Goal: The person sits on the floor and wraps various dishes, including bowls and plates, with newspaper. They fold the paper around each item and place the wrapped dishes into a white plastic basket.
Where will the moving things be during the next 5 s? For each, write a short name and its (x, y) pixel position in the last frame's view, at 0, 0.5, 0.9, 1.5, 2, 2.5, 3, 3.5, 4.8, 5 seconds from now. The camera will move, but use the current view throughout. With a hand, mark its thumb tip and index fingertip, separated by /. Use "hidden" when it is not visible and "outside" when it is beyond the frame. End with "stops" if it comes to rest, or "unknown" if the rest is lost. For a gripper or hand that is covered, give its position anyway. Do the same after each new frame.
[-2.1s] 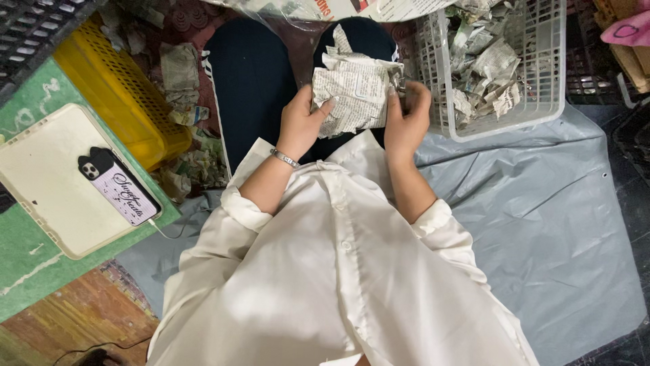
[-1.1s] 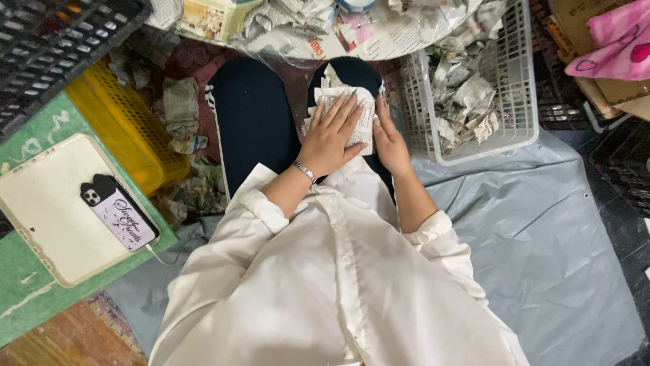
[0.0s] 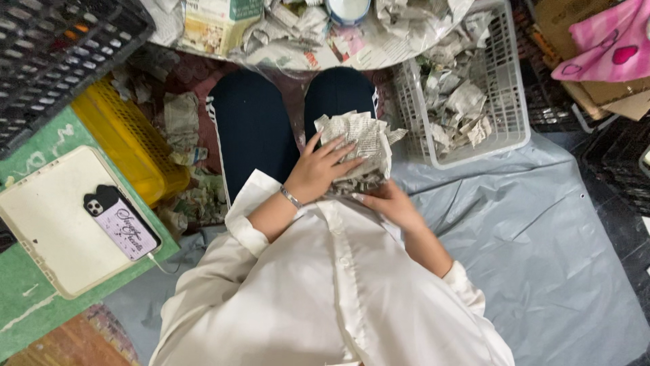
folded black-and-white newspaper bundle: (357, 150) (353, 154) (354, 135) (357, 136) (359, 144) (363, 140) (365, 140) (368, 130) (342, 81) (315, 40)
left hand: (340, 165)/(365, 156) (336, 180)/(353, 168) (341, 126)/(327, 117) (360, 156)/(358, 122) (355, 179)/(357, 123) (361, 169)/(356, 119) (364, 168)/(359, 118) (359, 159)/(368, 145) (339, 108)/(312, 52) (316, 62)/(303, 16)
right hand: (361, 199)/(362, 180) (372, 177)/(370, 158) (371, 134)/(379, 130) (368, 148)/(369, 123) (377, 167)/(366, 139) (375, 159)/(383, 123) (374, 172)/(377, 159) (341, 169)/(344, 152) (356, 91)/(356, 78) (333, 47)/(332, 37)

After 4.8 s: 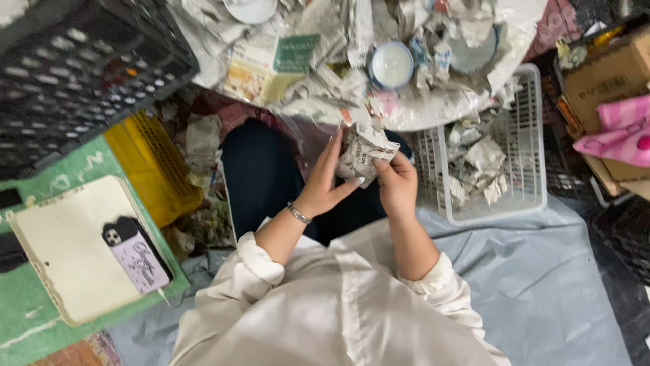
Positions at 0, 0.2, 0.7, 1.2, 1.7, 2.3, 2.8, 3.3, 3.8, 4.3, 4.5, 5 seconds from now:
folded black-and-white newspaper bundle: (365, 153) (341, 110) (248, 23) outside (235, 8) (208, 8) (217, 23) (212, 22) (216, 17) (209, 6) outside outside
newspaper piece with bold black headline: (357, 36) (357, 36) (340, 4) outside (270, 19) (249, 28) (253, 25) (250, 20) (255, 20) (247, 8) (266, 10) outside
crumpled newspaper with blue and orange print: hidden hidden hidden hidden hidden outside outside outside (324, 84) (356, 15) outside (326, 1)
yellow and green newspaper sheet with red lettering: (269, 69) (269, 69) (269, 69) (269, 69) (269, 69) (269, 69) (269, 69) (288, 33) (292, 45) (280, 45) (296, 35) (235, 18)
left hand: (361, 181)/(338, 127) (342, 136)/(331, 88) (260, 36)/(265, 26) (260, 10)/(271, 23) (258, 5)/(259, 17) (213, 10)/(229, 3) (222, 6)/(245, 19) (218, 5)/(235, 21) outside/(230, 23) outside (249, 1)/(245, 7) (288, 38)/outside
right hand: (376, 160)/(377, 146) (360, 125)/(359, 114) (335, 20)/outside outside (321, 8)/outside (314, 41)/(313, 25) (295, 53)/(296, 25) (323, 25)/(330, 1) (313, 83)/(335, 36) (367, 20)/outside outside (330, 37)/outside

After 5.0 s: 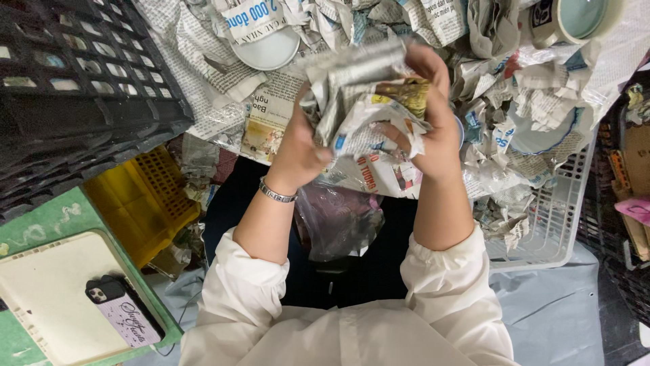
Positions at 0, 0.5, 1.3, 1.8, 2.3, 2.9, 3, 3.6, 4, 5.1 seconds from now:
folded black-and-white newspaper bundle: (340, 97) (358, 114) (375, 90) (367, 86) (395, 58) stops
newspaper piece with bold black headline: (350, 66) (363, 83) hidden hidden hidden hidden hidden hidden hidden hidden
crumpled newspaper with blue and orange print: (384, 112) (384, 109) (394, 53) (369, 56) (377, 48) (377, 48) (377, 48) hidden hidden hidden
yellow and green newspaper sheet with red lettering: (272, 120) (272, 120) (279, 103) (271, 64) (360, 125) (372, 165) (362, 168) (339, 169) (341, 121) (335, 95)
small blue-rimmed white bowl: (458, 132) (458, 132) (458, 132) (458, 132) (446, 123) (436, 117) (456, 107) (382, 82) (403, 77) (401, 93)
left hand: (334, 149)/(318, 79) (355, 132)/(345, 98) (312, 124)/(318, 91) (227, 88)/(245, 59) (351, 124)/(351, 103) (363, 143)/(379, 109) (354, 145)/(376, 112) (323, 147)/(336, 130) (306, 98)/(307, 90) (302, 97)/(291, 73)
right hand: (377, 132)/(401, 79) (371, 144)/(374, 94) (391, 86)/(409, 72) (374, 94)/(399, 70) (396, 125)/(421, 70) (439, 135)/(440, 93) (419, 128)/(466, 75) (355, 112)/(364, 51) (404, 114)/(382, 65) (333, 191)/(368, 77)

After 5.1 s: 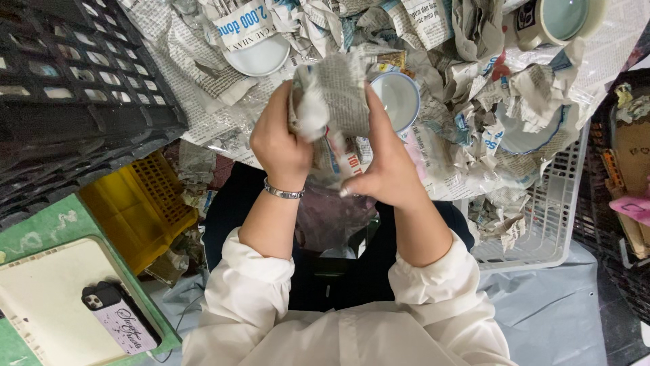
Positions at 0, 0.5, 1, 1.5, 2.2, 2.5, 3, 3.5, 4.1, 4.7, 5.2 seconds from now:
yellow and green newspaper sheet with red lettering: (330, 102) (351, 101) (329, 100) (369, 117) (361, 84) (342, 99) (321, 90) (353, 123) (358, 135) (318, 120) (320, 112)
left hand: (299, 104)/(288, 81) (328, 109)/(317, 80) (334, 137)/(346, 125) (332, 122)/(338, 109) (319, 114)/(330, 108) (318, 122)/(334, 114) (326, 110)/(334, 109) (345, 133)/(340, 137) (336, 138)/(325, 107) (310, 112)/(306, 97) (308, 105)/(305, 70)
right hand: (329, 194)/(362, 84) (401, 109)/(406, 90) (346, 130)/(348, 94) (428, 110)/(423, 101) (364, 124)/(386, 98) (355, 143)/(361, 100) (362, 131)/(366, 114) (343, 165)/(349, 114) (371, 147)/(373, 131) (372, 118)/(382, 91) (355, 134)/(357, 96)

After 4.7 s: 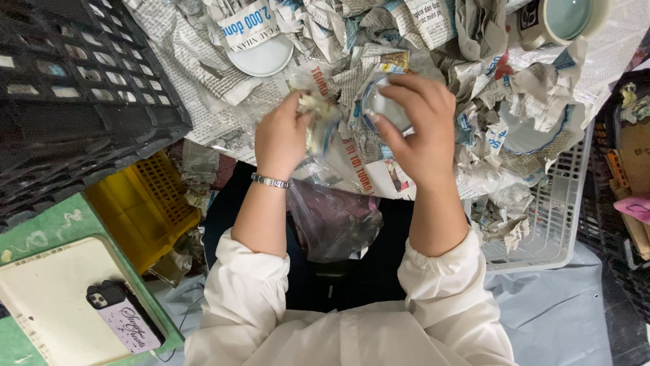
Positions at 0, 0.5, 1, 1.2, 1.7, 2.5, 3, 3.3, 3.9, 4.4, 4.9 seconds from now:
newspaper piece with light blue patches: (427, 20) (427, 20) (427, 20) (427, 20) (427, 20) (427, 20) (427, 20) (427, 20) outside outside (356, 33)
clear plastic bag: (331, 216) (331, 216) (331, 216) (331, 216) (331, 216) (300, 200) (333, 216) stops
left hand: (312, 112)/(307, 97) (310, 105)/(307, 70) (330, 120)/(328, 89) (336, 127)/(336, 92) (261, 107)/(237, 89) (196, 96)/(175, 72) (269, 84)/(240, 54) (341, 106)/(336, 84) (342, 102)/(338, 76) (346, 100)/(335, 61) (301, 132)/(319, 56)
right hand: (374, 118)/(384, 91) (357, 134)/(359, 96) (355, 139)/(356, 92) (356, 139)/(355, 92) (360, 128)/(368, 84) (360, 131)/(365, 86) (378, 114)/(395, 63) (400, 79)/(407, 69) (418, 72)/(438, 46) (470, 86)/(524, 33) (438, 88)/(425, 75)

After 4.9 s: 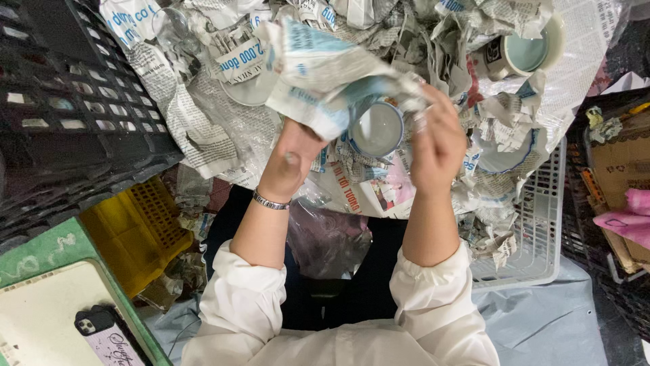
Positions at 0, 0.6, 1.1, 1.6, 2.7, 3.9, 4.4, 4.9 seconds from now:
newspaper piece with light blue patches: (335, 81) (360, 110) (344, 141) (348, 146) (308, 132) (309, 105) (297, 99) (293, 95)
crumpled grey newspaper wad: (447, 59) (447, 59) (447, 59) (447, 59) (447, 59) (447, 59) (450, 46) (452, 48)
left hand: (294, 157)/(309, 89) (337, 146)/(344, 137) (342, 171)/(315, 113) (342, 157)/(325, 124) (321, 152)/(313, 118) (322, 128)/(301, 95) (327, 132)/(315, 110) (328, 129)/(318, 106)
right hand: (415, 115)/(403, 104) (369, 158)/(396, 110) (371, 156)/(366, 144) (374, 134)/(373, 129) (406, 117)/(411, 93) (400, 107)/(402, 98) (410, 91)/(423, 69) (425, 70)/(446, 45)

